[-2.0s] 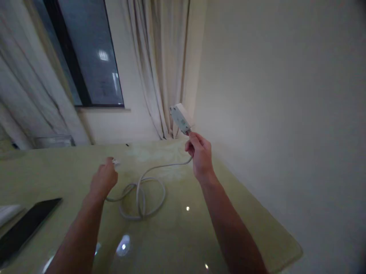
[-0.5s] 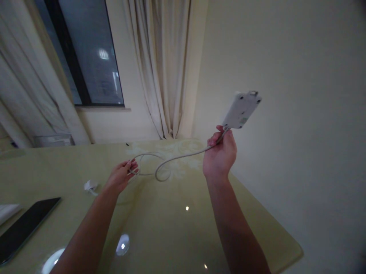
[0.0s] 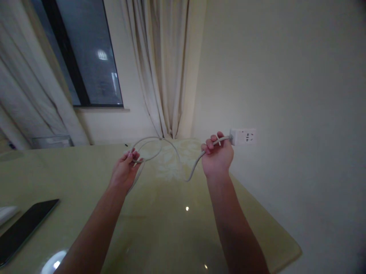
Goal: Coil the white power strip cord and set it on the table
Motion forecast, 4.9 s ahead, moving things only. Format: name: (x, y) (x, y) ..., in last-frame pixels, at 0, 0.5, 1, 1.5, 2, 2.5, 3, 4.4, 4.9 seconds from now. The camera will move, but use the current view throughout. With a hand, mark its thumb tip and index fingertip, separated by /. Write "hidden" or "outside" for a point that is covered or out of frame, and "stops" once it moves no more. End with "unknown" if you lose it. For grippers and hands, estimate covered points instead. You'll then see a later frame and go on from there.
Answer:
white power strip with cord: (176, 152) (167, 149) (162, 159) (163, 160) (166, 168) (165, 176) (164, 173) (153, 176) (160, 174)
left hand: (134, 154)/(135, 152) (134, 156)/(133, 154) (147, 167)/(142, 167) (146, 184)/(149, 163) (127, 150)/(132, 144) (121, 143)/(122, 141) (128, 151)/(131, 138) (142, 143)/(146, 159) (174, 171)/(165, 191)
right hand: (222, 131)/(220, 134) (191, 138)/(186, 138) (186, 140)/(184, 131) (193, 135)/(193, 128) (200, 133)/(201, 126) (196, 134)/(196, 127) (192, 135)/(191, 129) (172, 140)/(172, 140) (158, 148)/(159, 154)

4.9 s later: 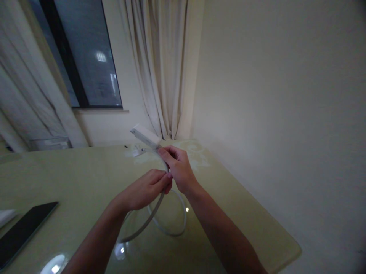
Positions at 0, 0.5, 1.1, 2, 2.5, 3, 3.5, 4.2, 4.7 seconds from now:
white power strip with cord: (160, 175) (155, 171) (192, 174) (182, 187) (162, 192) (162, 186) (162, 183) (163, 182) (166, 172)
left hand: (174, 171)/(165, 191) (170, 183)/(170, 192) (177, 216)/(181, 196) (168, 193)/(168, 201) (132, 145)/(137, 154) (137, 142)/(143, 148) (137, 140)/(141, 141) (135, 139)/(131, 141) (148, 144)/(144, 140)
right hand: (158, 149)/(158, 155) (151, 155)/(155, 164) (203, 129)/(203, 136) (206, 135)/(201, 140) (182, 161)/(181, 158) (175, 172)/(174, 170) (161, 154)/(156, 158) (135, 181)/(138, 173) (150, 159)/(144, 164)

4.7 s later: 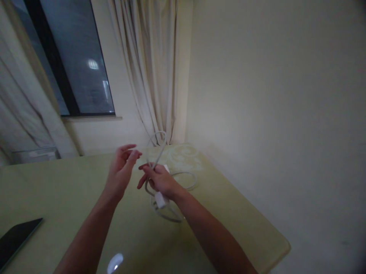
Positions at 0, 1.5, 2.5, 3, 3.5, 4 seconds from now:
white power strip with cord: (159, 179) (197, 161) (155, 145) (149, 149) (157, 174) (161, 173)
left hand: (139, 151)/(136, 147) (152, 186)/(146, 188) (108, 151)/(111, 160) (129, 150)/(134, 151) (161, 193)/(160, 200) (164, 171)/(159, 156)
right hand: (142, 167)/(136, 172) (211, 135)/(212, 129) (182, 150)/(175, 149) (178, 156)/(172, 155) (180, 155)/(177, 153) (173, 157)/(169, 156)

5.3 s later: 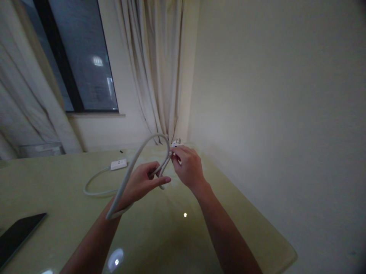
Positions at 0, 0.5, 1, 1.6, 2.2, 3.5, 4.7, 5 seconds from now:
white power strip with cord: (140, 164) (137, 163) (135, 161) (138, 164) (145, 160) (144, 166) (149, 176) (150, 173)
left hand: (171, 177)/(156, 179) (172, 169)/(170, 168) (170, 170)/(171, 168) (148, 167)/(154, 171) (125, 159)/(130, 159) (138, 153)/(134, 140) (154, 152)/(152, 162) (157, 164)/(151, 154)
right hand: (173, 155)/(167, 151) (153, 160)/(156, 154) (162, 155)/(164, 149) (171, 149)/(168, 151) (180, 144)/(179, 147) (159, 177)/(154, 178) (147, 175)/(150, 154) (165, 152)/(161, 154)

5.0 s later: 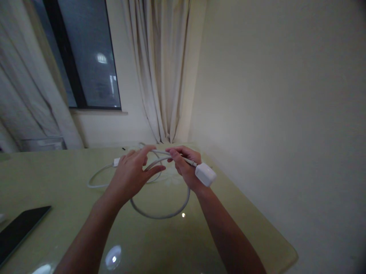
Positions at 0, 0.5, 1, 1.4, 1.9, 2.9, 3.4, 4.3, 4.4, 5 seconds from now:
white power strip with cord: (154, 171) (155, 168) (147, 174) (147, 171) (145, 169) (157, 176) (151, 168) (167, 160) (167, 161) (162, 165)
left hand: (161, 163)/(155, 152) (141, 149)/(128, 164) (129, 142)/(132, 147) (133, 142)/(136, 151) (122, 139)/(125, 146) (138, 147)/(141, 155) (125, 146)/(137, 151) (161, 157)/(172, 164) (160, 155)/(167, 160) (149, 151)/(152, 151)
right hand: (171, 151)/(166, 152) (184, 152)/(176, 146) (185, 168)/(171, 158) (176, 152)/(177, 142) (175, 150)/(170, 142) (180, 150)/(176, 156) (183, 144)/(176, 143) (198, 147)/(194, 148) (197, 147)/(193, 148) (191, 145)/(189, 144)

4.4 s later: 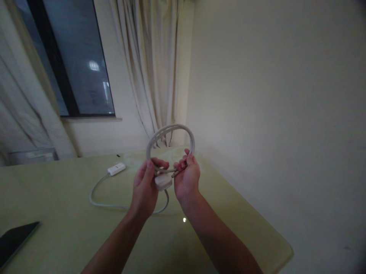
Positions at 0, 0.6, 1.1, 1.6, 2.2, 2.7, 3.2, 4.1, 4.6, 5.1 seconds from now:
white power strip with cord: (159, 165) (155, 170) (157, 167) (159, 164) (161, 165) (163, 164) (165, 167) (147, 164) (140, 174) (144, 192)
left hand: (151, 160)/(159, 164) (141, 156)/(144, 156) (150, 156)/(160, 162) (159, 161)/(162, 164) (165, 173)/(168, 161) (170, 173)/(170, 161) (172, 174)/(172, 163) (154, 170)/(155, 169) (129, 157)/(132, 156) (155, 169)/(152, 164)
right hand: (190, 149)/(186, 150) (184, 147)/(182, 147) (186, 147)/(184, 150) (190, 149)/(189, 149) (188, 152)/(187, 150) (187, 157)/(188, 151) (183, 158)/(184, 155) (167, 162)/(169, 157) (159, 161)/(166, 154) (156, 180)/(145, 170)

